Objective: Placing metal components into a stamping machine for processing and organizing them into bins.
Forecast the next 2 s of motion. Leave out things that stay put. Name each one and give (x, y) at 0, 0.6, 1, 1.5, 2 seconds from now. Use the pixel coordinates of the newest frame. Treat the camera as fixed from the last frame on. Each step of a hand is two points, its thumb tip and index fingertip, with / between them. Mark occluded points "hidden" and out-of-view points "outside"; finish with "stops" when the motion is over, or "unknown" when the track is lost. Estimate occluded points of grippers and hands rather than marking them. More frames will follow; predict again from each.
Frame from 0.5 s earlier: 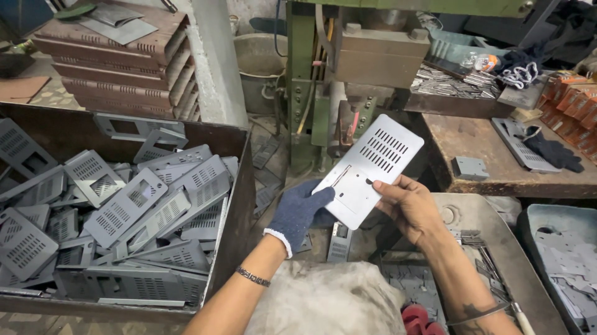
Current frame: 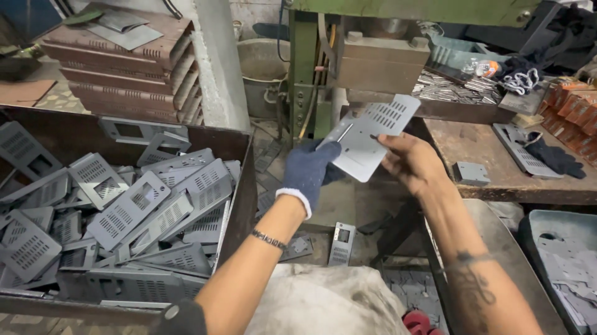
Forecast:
left hand: (336, 146)/(341, 145) (332, 141)/(335, 141) (338, 136)/(340, 135) (337, 135)/(339, 134) (325, 139)/(325, 134)
right hand: (385, 139)/(383, 134) (379, 130)/(378, 129) (385, 126)/(383, 124) stops

